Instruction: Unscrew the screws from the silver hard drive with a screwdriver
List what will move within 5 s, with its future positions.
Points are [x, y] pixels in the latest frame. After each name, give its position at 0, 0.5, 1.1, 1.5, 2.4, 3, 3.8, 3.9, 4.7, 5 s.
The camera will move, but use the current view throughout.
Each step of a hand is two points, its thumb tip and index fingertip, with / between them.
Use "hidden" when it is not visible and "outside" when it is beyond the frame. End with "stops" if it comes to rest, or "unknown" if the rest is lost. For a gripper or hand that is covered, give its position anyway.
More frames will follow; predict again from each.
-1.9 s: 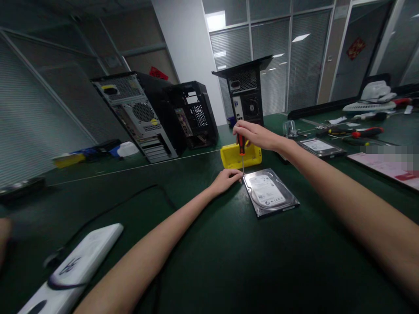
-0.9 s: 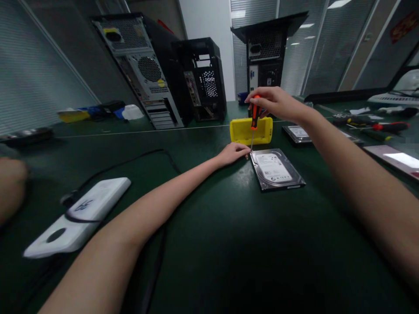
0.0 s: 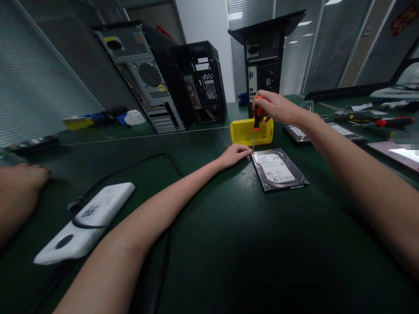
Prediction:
right hand: [253, 99]/[254, 109] [247, 109]/[245, 108] [243, 111]/[245, 111] [247, 100]/[241, 108] [249, 108]/[240, 101] [247, 103]/[242, 106] [246, 102]/[242, 108] [248, 97]/[241, 108] [247, 100]/[245, 110] [247, 105]/[244, 106]

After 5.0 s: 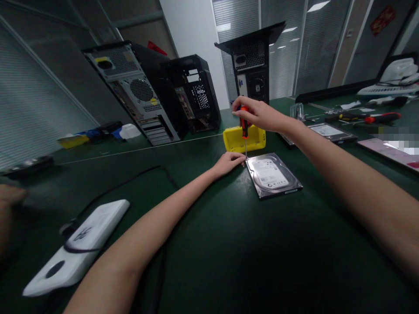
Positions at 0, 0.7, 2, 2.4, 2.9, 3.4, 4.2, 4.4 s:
right hand: [235, 116]/[233, 116] [237, 113]/[232, 111] [232, 120]/[236, 122] [236, 107]/[237, 122] [231, 117]/[231, 118] [236, 106]/[231, 117] [232, 115]/[231, 117] [232, 113]/[236, 120]

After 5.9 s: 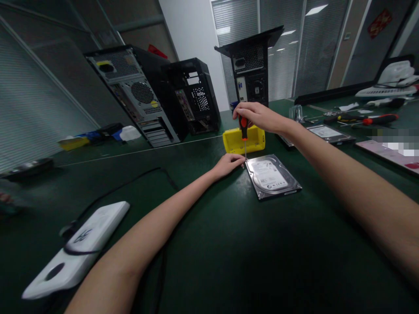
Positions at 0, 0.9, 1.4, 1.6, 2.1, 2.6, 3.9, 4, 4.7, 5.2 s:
right hand: [238, 111]/[236, 122] [232, 119]/[237, 122] [233, 119]/[238, 120] [239, 112]/[236, 118] [234, 121]/[232, 116] unknown

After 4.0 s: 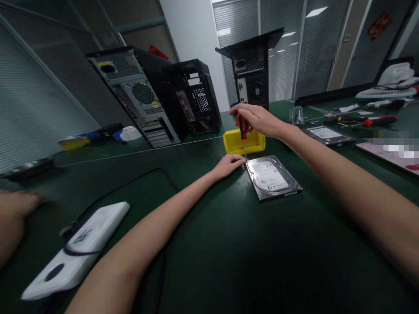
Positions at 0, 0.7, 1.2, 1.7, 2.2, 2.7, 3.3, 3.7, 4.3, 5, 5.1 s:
right hand: [238, 110]/[231, 117] [234, 118]/[234, 122] [232, 119]/[235, 122] [232, 116]/[235, 121] [237, 113]/[231, 119] [232, 121]/[227, 117] [236, 117]/[229, 112] [234, 114]/[225, 117] [230, 122]/[235, 123] [235, 113]/[230, 118] [235, 113]/[228, 116]

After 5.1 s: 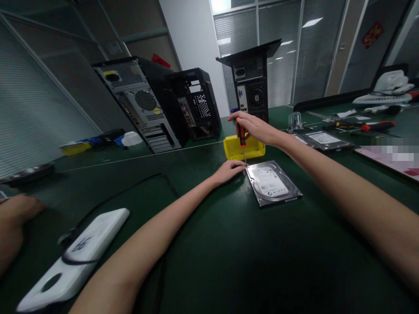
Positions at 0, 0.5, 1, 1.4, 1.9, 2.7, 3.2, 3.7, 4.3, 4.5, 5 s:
red and black screwdriver: [243, 141] [238, 143] [245, 142] [248, 138] [248, 147] stops
right hand: [236, 120]/[229, 123] [224, 133]/[229, 131] [235, 124]/[241, 129] [241, 123]/[246, 128] [240, 132]/[242, 135] [237, 135]/[237, 139] [237, 135]/[236, 138] [236, 134]/[236, 138] [237, 136]/[236, 140] [235, 139]/[235, 141] [232, 141]/[239, 141]

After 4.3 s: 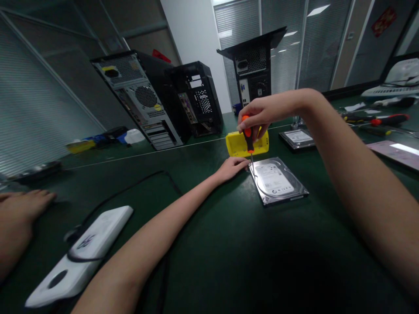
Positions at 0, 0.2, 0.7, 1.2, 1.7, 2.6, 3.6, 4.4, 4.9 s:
red and black screwdriver: [250, 146] [250, 147] [251, 146] [250, 147] [253, 146] [252, 135] [252, 136] [250, 136] [246, 136]
right hand: [240, 131]/[240, 135] [239, 134]/[238, 137] [235, 137]/[242, 136] [230, 134]/[242, 136] [234, 122]/[248, 135] [247, 118]/[250, 121] [246, 119]/[249, 121] [243, 121]/[246, 122] [240, 126]/[241, 121]

